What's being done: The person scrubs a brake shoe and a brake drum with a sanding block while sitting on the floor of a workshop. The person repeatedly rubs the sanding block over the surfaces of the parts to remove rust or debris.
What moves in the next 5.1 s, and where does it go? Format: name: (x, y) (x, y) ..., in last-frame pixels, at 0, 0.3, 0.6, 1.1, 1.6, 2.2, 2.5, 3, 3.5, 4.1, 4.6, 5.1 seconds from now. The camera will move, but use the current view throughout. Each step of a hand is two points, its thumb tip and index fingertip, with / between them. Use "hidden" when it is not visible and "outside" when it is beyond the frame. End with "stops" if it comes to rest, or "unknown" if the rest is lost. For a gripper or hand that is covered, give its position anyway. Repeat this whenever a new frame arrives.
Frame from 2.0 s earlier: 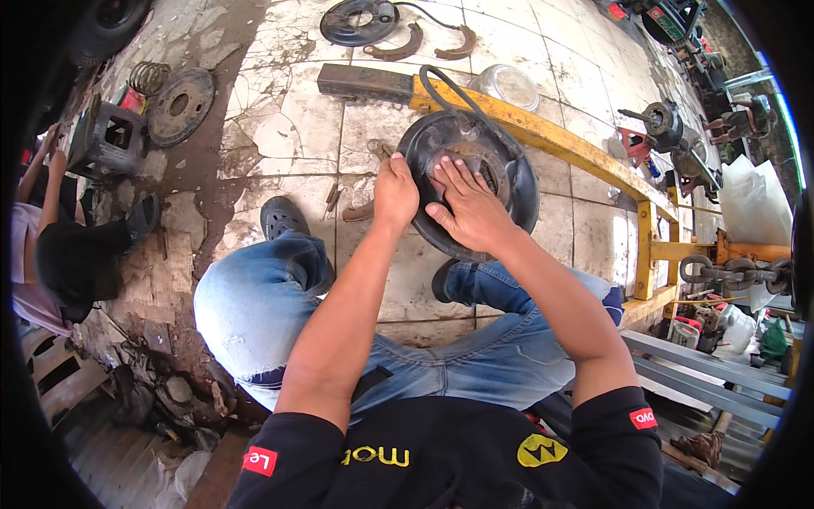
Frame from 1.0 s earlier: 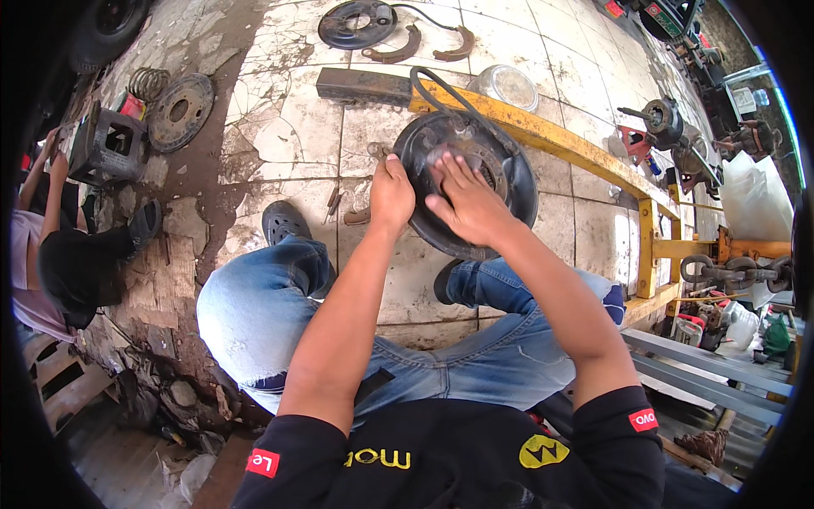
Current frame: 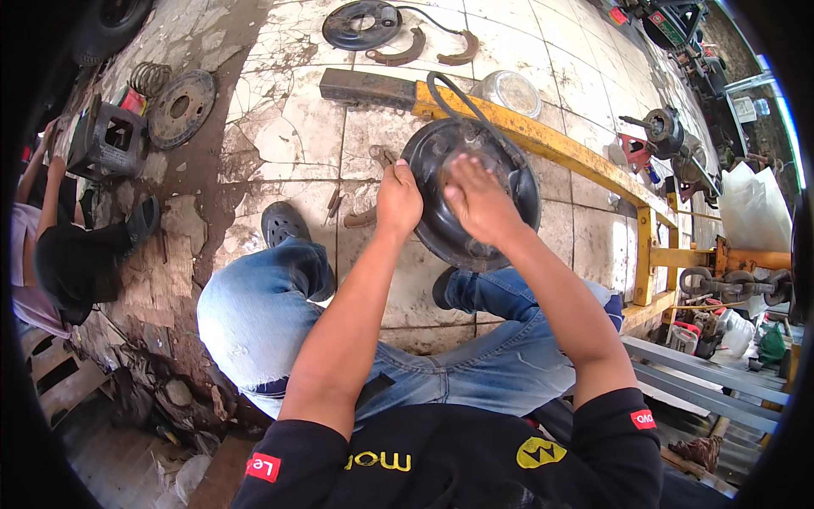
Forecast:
brown sandpaper piece: (462, 168) (454, 171) (463, 161) (476, 156) (454, 166) (489, 157) (484, 156) (499, 162) (481, 158) (496, 161) (484, 204) (478, 200)
right hand: (447, 193)/(457, 165) (444, 196)/(446, 169) (452, 185)/(453, 163) (461, 172)/(464, 155) (447, 186)/(451, 164) (474, 174)/(485, 152) (470, 192)/(475, 149) (485, 183)/(493, 157) (477, 187)/(468, 154) (490, 191)/(475, 155) (480, 249)/(465, 219) (479, 221)/(465, 201)

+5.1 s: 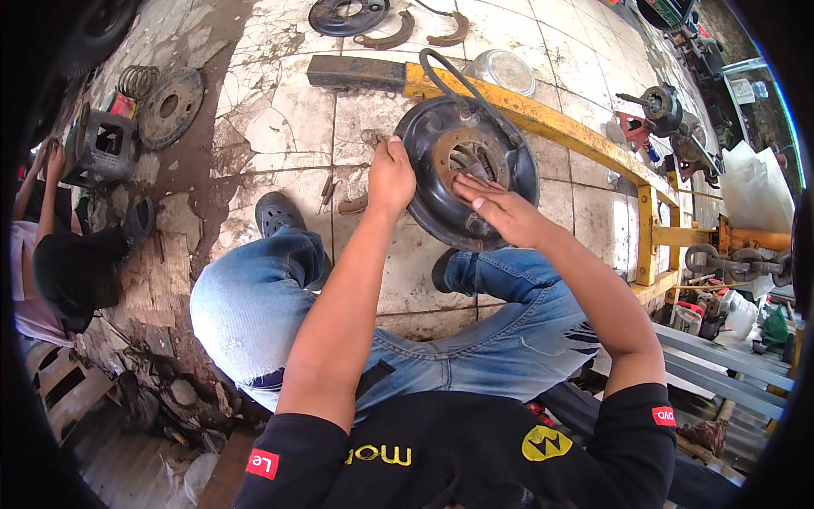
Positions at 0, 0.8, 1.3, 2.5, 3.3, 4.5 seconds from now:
brown sandpaper piece: (472, 179) (464, 176) (468, 175) (478, 173) (449, 173) (455, 164)
right hand: (474, 201)/(459, 181) (451, 200)/(457, 165) (456, 200)/(461, 165) (492, 164)/(490, 160) (457, 203)/(441, 186) (462, 180)/(460, 164)

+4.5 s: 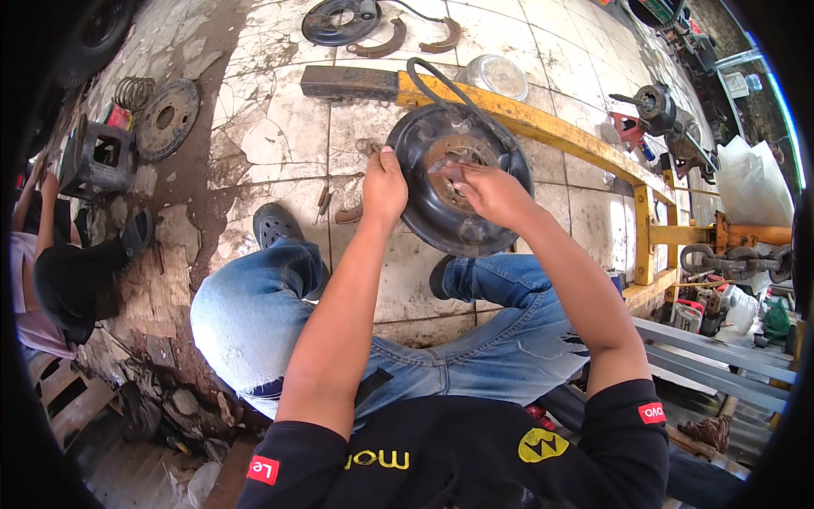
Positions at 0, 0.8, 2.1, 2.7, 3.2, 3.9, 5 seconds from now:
black brake backing plate with cable: (459, 177) (458, 176) (466, 121) (451, 161) (448, 176) stops
brown sandpaper piece: (450, 172) (540, 162) (551, 86) (537, 136) (525, 144) (485, 186) (486, 165)
left hand: (384, 145)/(389, 155) (407, 152)/(406, 150) (381, 119)/(398, 116) (390, 159)/(391, 136) (391, 187)/(381, 159) (380, 147)/(378, 151) (381, 152)/(381, 156)
right hand: (457, 187)/(455, 171) (537, 160)/(530, 159) (558, 79)/(544, 84) (536, 136)/(525, 143) (523, 156)/(524, 159) (474, 208)/(479, 184) (476, 180)/(483, 157)

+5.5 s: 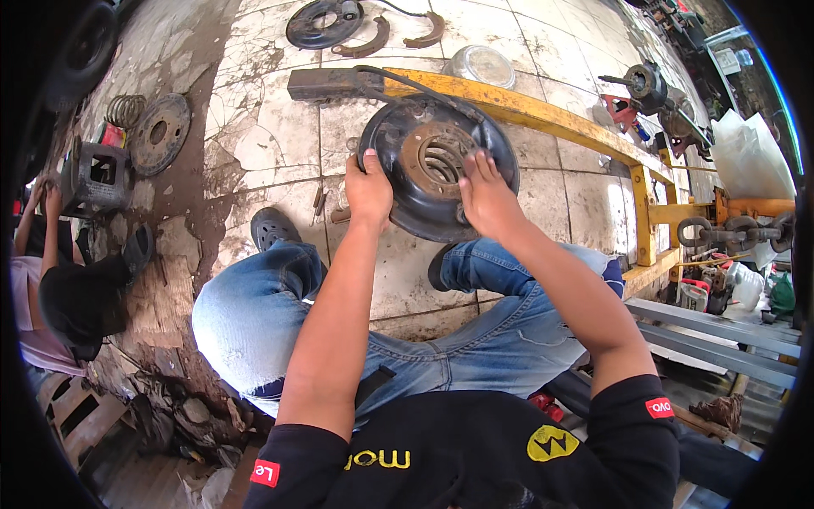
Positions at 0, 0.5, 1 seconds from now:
right hand: (465, 183)/(472, 161) (471, 201)/(474, 176) (467, 185)/(470, 159)

